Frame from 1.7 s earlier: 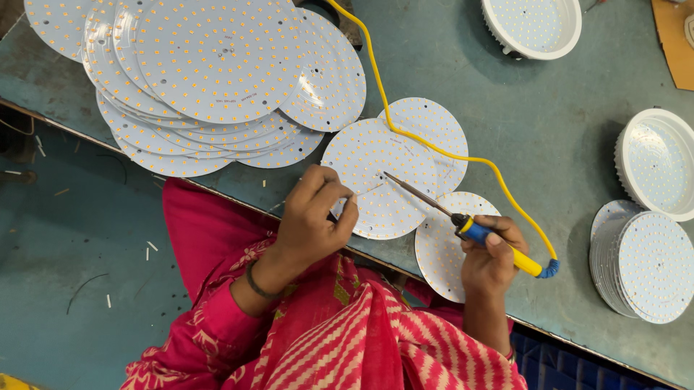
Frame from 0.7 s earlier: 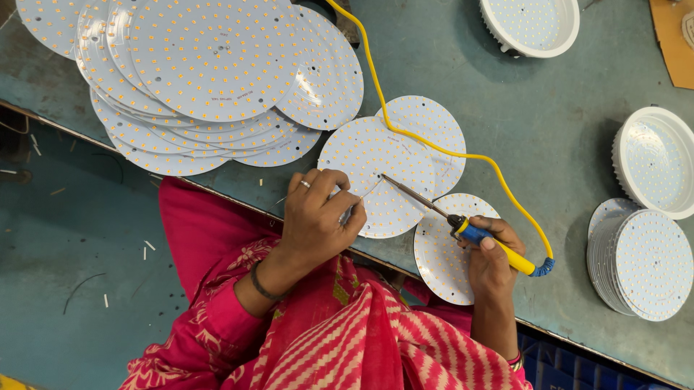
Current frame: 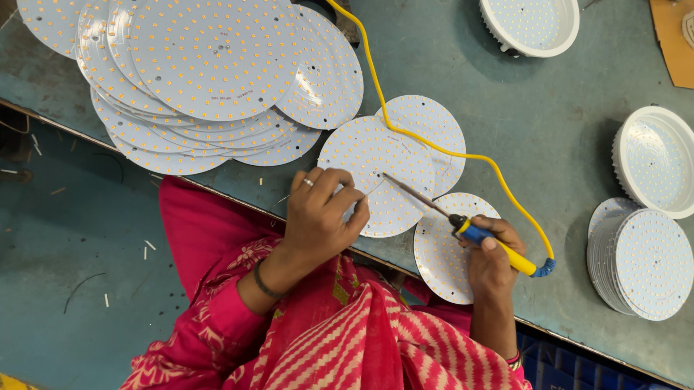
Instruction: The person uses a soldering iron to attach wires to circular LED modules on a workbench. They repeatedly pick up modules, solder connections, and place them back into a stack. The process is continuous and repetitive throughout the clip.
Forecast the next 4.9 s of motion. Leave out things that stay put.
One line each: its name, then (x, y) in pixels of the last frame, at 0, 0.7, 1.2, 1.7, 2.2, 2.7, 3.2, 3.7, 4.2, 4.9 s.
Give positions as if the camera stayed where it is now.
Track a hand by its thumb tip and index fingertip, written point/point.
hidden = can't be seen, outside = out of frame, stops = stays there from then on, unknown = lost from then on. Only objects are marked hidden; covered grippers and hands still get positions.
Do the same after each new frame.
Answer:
yellow and blue soldering iron: (473, 231) (528, 222) (479, 212) (498, 205) (469, 218) (466, 218) (465, 219) (464, 223) (477, 222) (472, 225)
thin solder wire: (374, 190) (308, 237) (111, 26) (362, 208) (351, 194) (356, 193) (356, 192) (360, 190) (364, 189) (373, 194)
round white LED board: (376, 175) (339, 202) outside (190, 43) stops
left hand: (361, 200)/(356, 200) (283, 246)/(285, 242) (103, 45)/(106, 64) (351, 215)/(346, 207) (341, 205)/(331, 205) (345, 204)/(338, 204) (346, 200)/(339, 200) (350, 197)/(345, 198) (342, 198)/(337, 194) (362, 209)/(356, 206)
right hand: (491, 242)/(479, 221) (555, 240)/(538, 222) (497, 227)/(487, 197) (532, 214)/(502, 197) (493, 229)/(474, 207) (492, 224)/(470, 212) (488, 226)/(468, 213) (485, 231)/(469, 214) (500, 231)/(480, 215) (492, 232)/(476, 213)

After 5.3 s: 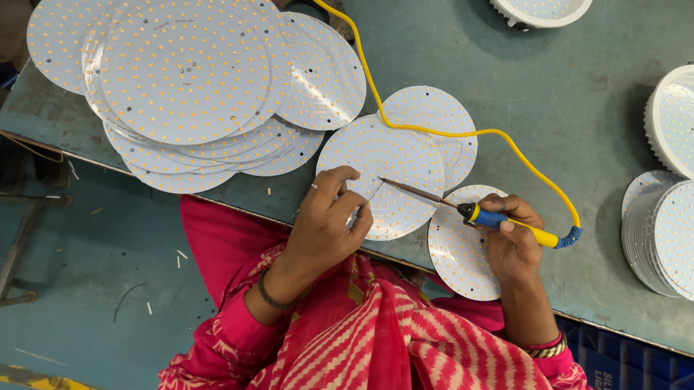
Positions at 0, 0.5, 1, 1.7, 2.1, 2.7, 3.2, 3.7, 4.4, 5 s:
yellow and blue soldering iron: (487, 217) (489, 215) (486, 216) (533, 203) (514, 200) (489, 215) (485, 215) (484, 215) (485, 217) (494, 214)
thin solder wire: (374, 194) (368, 216) (368, 238) (289, 168) (228, 115) (374, 194) stops
round white LED board: (380, 178) (380, 178) (378, 176) (257, 132) (164, 69) stops
left hand: (366, 207)/(359, 204) (355, 229)/(345, 231) (359, 252)/(356, 243) (236, 233)/(223, 241) (242, 131)/(233, 129) (366, 210)/(359, 205) (366, 210)/(359, 206) (367, 213)/(359, 213) stops
right hand: (508, 224)/(489, 206) (511, 223)/(491, 206) (508, 225)/(489, 209) (557, 216)/(538, 199) (542, 212)/(520, 186) (514, 222)/(493, 205) (509, 221)/(491, 202) (509, 222)/(490, 203) (509, 224)/(489, 204) (517, 223)/(494, 208)

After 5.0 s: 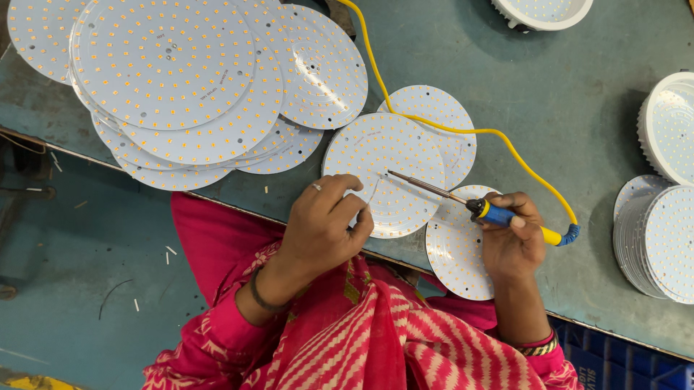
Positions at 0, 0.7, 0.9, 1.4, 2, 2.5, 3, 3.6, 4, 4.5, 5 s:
yellow and blue soldering iron: (494, 213) (488, 215) (487, 217) (485, 216) (484, 217) (494, 213) (489, 214) (490, 215) (490, 218) (514, 212) (537, 192)
thin solder wire: (374, 191) (368, 200) (375, 193) (376, 192) (375, 191) (384, 185) (383, 184) (383, 184) (384, 184) (309, 214) (308, 223)
round white LED board: (384, 174) (384, 174) (384, 174) (384, 174) (384, 174) (384, 174) (384, 174) (384, 174) (384, 174) (384, 174) (362, 187)
left hand: (365, 208)/(357, 208) (359, 213)/(352, 212) (366, 206)/(359, 205) (367, 204)/(360, 203) (366, 201)/(359, 201) (376, 200)/(372, 196) (377, 197)/(372, 194) (375, 196)/(371, 193) (376, 196)/(372, 193) (299, 220)/(296, 215) (299, 222)/(309, 208)
right hand: (517, 223)/(495, 208) (511, 224)/(491, 206) (511, 223)/(491, 206) (507, 223)/(489, 204) (509, 225)/(489, 207) (516, 222)/(497, 205) (513, 223)/(494, 203) (513, 223)/(495, 205) (514, 226)/(495, 210) (539, 222)/(521, 204) (569, 208)/(545, 179)

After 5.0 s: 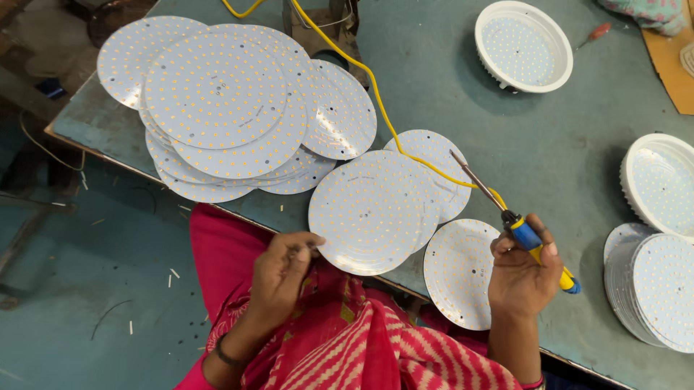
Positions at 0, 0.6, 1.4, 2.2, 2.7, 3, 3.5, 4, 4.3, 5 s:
yellow and blue soldering iron: (524, 233) (527, 237) (536, 214) (485, 215) (511, 299) (491, 296) (488, 295) (488, 298) (506, 296) (498, 294)
thin solder wire: (316, 248) (342, 237) (165, 55) (323, 190) (391, 247) (390, 247) (388, 246) (391, 245) (389, 254) (398, 253)
round white LED board: (365, 216) (373, 214) (168, 58) (207, 112) stops
round white LED board: (401, 179) (401, 179) (401, 179) (398, 239) (395, 244) stops
left hand: (308, 247)/(317, 235) (334, 239)/(340, 241) (146, 53)/(144, 59) (367, 280)/(362, 275) (382, 260)/(377, 256) (380, 259)/(375, 256) (382, 256)/(376, 252) (385, 255)/(380, 249) (383, 264)/(379, 256) (392, 264)/(385, 262)
right hand: (553, 248)/(530, 222) (558, 254)/(533, 227) (563, 231)/(543, 203) (502, 241)/(495, 204) (537, 310)/(518, 292) (514, 309)/(497, 292) (510, 308)/(494, 291) (509, 309)/(494, 291) (530, 309)/(511, 293) (524, 305)/(502, 291)

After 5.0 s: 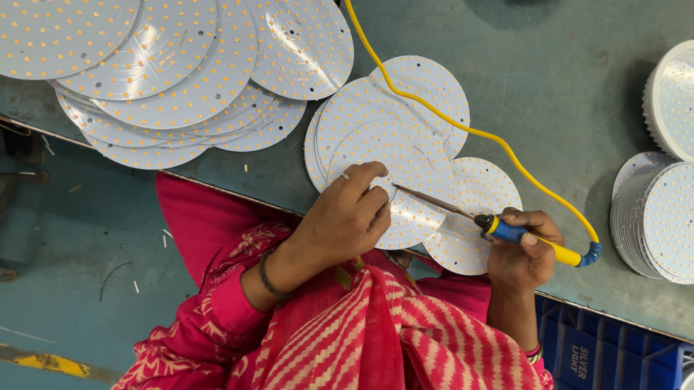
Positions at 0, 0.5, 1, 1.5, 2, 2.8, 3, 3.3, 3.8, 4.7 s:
yellow and blue soldering iron: (504, 229) (504, 229) (523, 219) (546, 190) (500, 178) (493, 201) (496, 209) (485, 206) (487, 208) (492, 209)
thin solder wire: (393, 195) (393, 193) (375, 253) hidden hidden (362, 173) (378, 159) (380, 157) (383, 157) (378, 169)
round white LED board: (390, 184) (390, 184) (391, 179) (159, 18) outside stops
round white LED board: hidden hidden hidden (387, 143) (387, 143) (385, 161) stops
left hand: (386, 207)/(378, 205) (389, 203)/(381, 199) (364, 260)/(365, 248) (147, 166)/(150, 157) (333, 145)/(334, 121) (355, 184)/(350, 177) (367, 173)/(364, 173) (369, 171)/(368, 166) (376, 168)/(373, 160) (371, 179)/(364, 177)
right hand: (531, 240)/(509, 225) (530, 241)/(508, 226) (551, 230)/(530, 210) (586, 207)/(552, 181) (517, 196)/(508, 167) (522, 216)/(506, 189) (523, 222)/(507, 203) (510, 219)/(496, 197) (513, 220)/(500, 199) (515, 223)/(501, 200)

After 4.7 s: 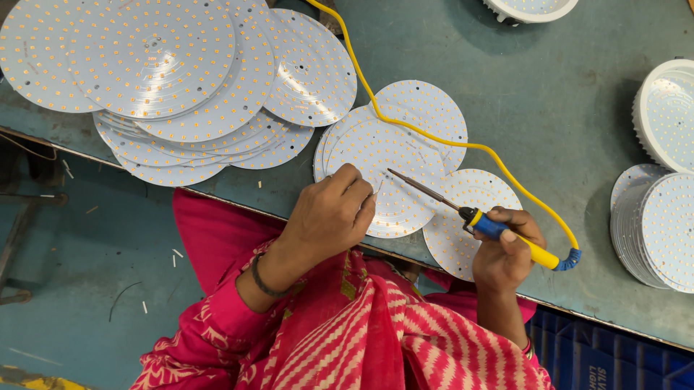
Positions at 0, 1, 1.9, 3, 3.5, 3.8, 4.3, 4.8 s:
yellow and blue soldering iron: (488, 224) (490, 228) (505, 221) (537, 187) (499, 198) (488, 203) stops
thin solder wire: (378, 188) (387, 186) (365, 243) (142, 43) (376, 164) stops
round white LED board: (386, 179) (386, 179) (386, 179) (122, 4) (170, 47) stops
left hand: (372, 198)/(366, 196) (381, 195)/(376, 193) (355, 251)/(350, 245) (144, 62)/(147, 66) (372, 172)/(368, 168) (377, 170)/(373, 163) stops
right hand: (510, 237)/(497, 216) (515, 238)/(501, 219) (533, 233)/(515, 213) (574, 202)/(547, 176) (521, 211)/(508, 185) (512, 213)/(497, 192) (508, 212)/(492, 192) (513, 214)/(498, 193)

